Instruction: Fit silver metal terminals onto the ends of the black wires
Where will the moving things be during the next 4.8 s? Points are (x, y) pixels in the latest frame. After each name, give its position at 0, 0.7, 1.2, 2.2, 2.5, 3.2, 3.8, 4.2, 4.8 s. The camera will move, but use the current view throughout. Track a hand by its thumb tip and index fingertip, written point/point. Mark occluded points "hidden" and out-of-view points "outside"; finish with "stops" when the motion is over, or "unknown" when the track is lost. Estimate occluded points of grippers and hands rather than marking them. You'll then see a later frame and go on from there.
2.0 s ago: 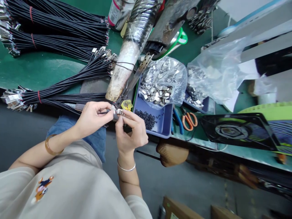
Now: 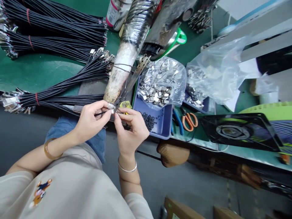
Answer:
black wire: (100, 113) (99, 119) (96, 130) (99, 122) (100, 123) (94, 122) (98, 114) (102, 112) (103, 113)
silver metal terminal: (116, 111) (114, 120) (112, 145) (115, 120) (115, 121) (115, 124) (112, 116) (115, 112) (115, 115)
left hand: (112, 112)/(113, 112) (107, 119)/(108, 122) (107, 140)/(106, 144) (111, 124)/(106, 124) (110, 124)/(105, 125) (109, 125)/(108, 127) (110, 116)/(110, 120) (111, 111)/(113, 116) (110, 113)/(112, 119)
right hand: (116, 114)/(115, 118) (113, 121)/(113, 119) (141, 112)/(143, 116) (121, 121)/(116, 124) (119, 120)/(114, 126) (118, 122)/(116, 125) (122, 123)/(122, 123) (119, 117)/(119, 119) (119, 118)/(117, 121)

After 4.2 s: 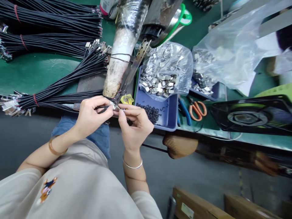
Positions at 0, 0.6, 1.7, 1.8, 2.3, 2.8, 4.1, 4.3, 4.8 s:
black wire: (102, 108) (103, 110) (97, 112) (94, 114) (98, 114) (98, 115) (99, 115) stops
silver metal terminal: hidden hidden (158, 102) (156, 107) (118, 114) (113, 114) (116, 115) (125, 113) (121, 113)
left hand: (111, 107)/(114, 112) (111, 109)/(113, 115) (100, 108)/(101, 112) (99, 111)/(102, 115) (109, 115)/(108, 120) (109, 117)/(105, 124) (109, 115)/(109, 117) (110, 116)/(110, 119) (109, 117)/(107, 120)
right hand: (120, 112)/(120, 114) (120, 114)/(119, 117) (158, 101)/(162, 106) (157, 108)/(161, 114) (120, 116)/(118, 117) (114, 117)/(113, 118) (116, 121)/(117, 123) (122, 118)/(123, 118) (119, 119)/(119, 118)

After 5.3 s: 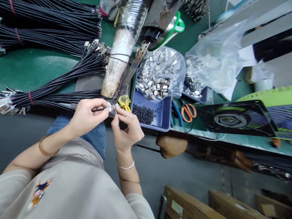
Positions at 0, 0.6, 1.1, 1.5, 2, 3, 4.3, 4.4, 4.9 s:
silver metal terminal: (115, 108) (118, 104) (119, 103) (118, 105) stops

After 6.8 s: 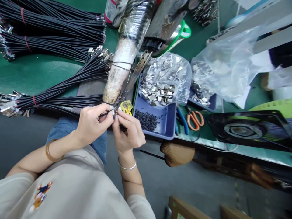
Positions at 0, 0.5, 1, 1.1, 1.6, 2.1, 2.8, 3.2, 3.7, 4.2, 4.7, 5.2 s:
black wire: (104, 114) (103, 118) (100, 115) (101, 115) (99, 115) (100, 114) (99, 120) (98, 125) (96, 124) (99, 121) stops
silver metal terminal: (116, 111) (118, 113) (116, 114) (117, 113) (116, 113) (116, 112) (114, 116) (112, 123) (112, 127) (113, 119) (112, 120) (111, 124)
left hand: (110, 112)/(112, 115) (109, 117)/(112, 121) (109, 115)/(111, 120) (109, 114)/(110, 120) (110, 114)/(112, 118) (110, 113)/(112, 117) (105, 119)/(106, 124) (104, 125)/(107, 129) (108, 130)/(105, 133) (107, 122)/(104, 126) stops
right hand: (115, 116)/(114, 118) (116, 121)/(116, 122) (117, 117)/(117, 121) (117, 116)/(116, 120) (116, 115)/(116, 118) (115, 114)/(115, 118) (132, 123)/(132, 124) (116, 126)/(114, 132) (139, 107)/(144, 110) (117, 119)/(118, 119) (114, 121)/(113, 123) (115, 124)/(114, 126)

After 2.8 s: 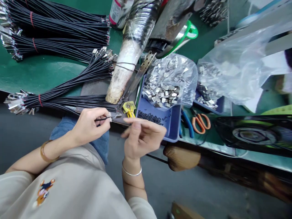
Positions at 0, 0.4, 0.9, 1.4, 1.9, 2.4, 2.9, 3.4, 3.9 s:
silver metal terminal: (117, 116) (115, 122) (114, 127) (115, 118) (115, 120) (114, 123) (115, 126) (115, 123) (119, 116)
left hand: (108, 119)/(108, 123) (106, 124)/(109, 128) (110, 129)/(107, 133) (109, 122)/(106, 125) (109, 122)/(106, 126) (108, 123)/(106, 128) (108, 125)/(108, 130) (109, 123)/(110, 127) (112, 115)/(113, 120)
right hand: (135, 123)/(135, 124) (118, 126)/(116, 132) (143, 108)/(147, 111) (120, 119)/(121, 119) (117, 121)/(116, 123) (117, 123)/(117, 126) (118, 121)/(118, 132) (125, 124)/(120, 120) (122, 121)/(122, 122)

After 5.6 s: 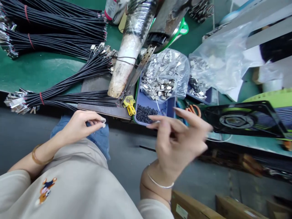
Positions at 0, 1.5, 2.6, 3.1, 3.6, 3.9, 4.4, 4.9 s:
black wire: (95, 122) (103, 114) (105, 115) (105, 109) (107, 107) (107, 107) (106, 109) (107, 105)
silver metal terminal: hidden (120, 112) (125, 113) (121, 108) (125, 103) (124, 104) (121, 108) (123, 105)
left hand: (103, 123)/(104, 124) (116, 115)/(113, 123) (113, 117)/(110, 120) (115, 110)/(114, 114) (117, 106)/(117, 111) (116, 107)/(116, 113) (114, 110)/(117, 114) (117, 105)/(119, 109)
right hand: (155, 121)/(157, 115) (121, 115)/(120, 116) (124, 117)/(124, 118) (122, 114)/(122, 116) (123, 110)/(121, 113) (120, 112)/(119, 116) (123, 111)/(123, 115) (123, 108)/(123, 111)

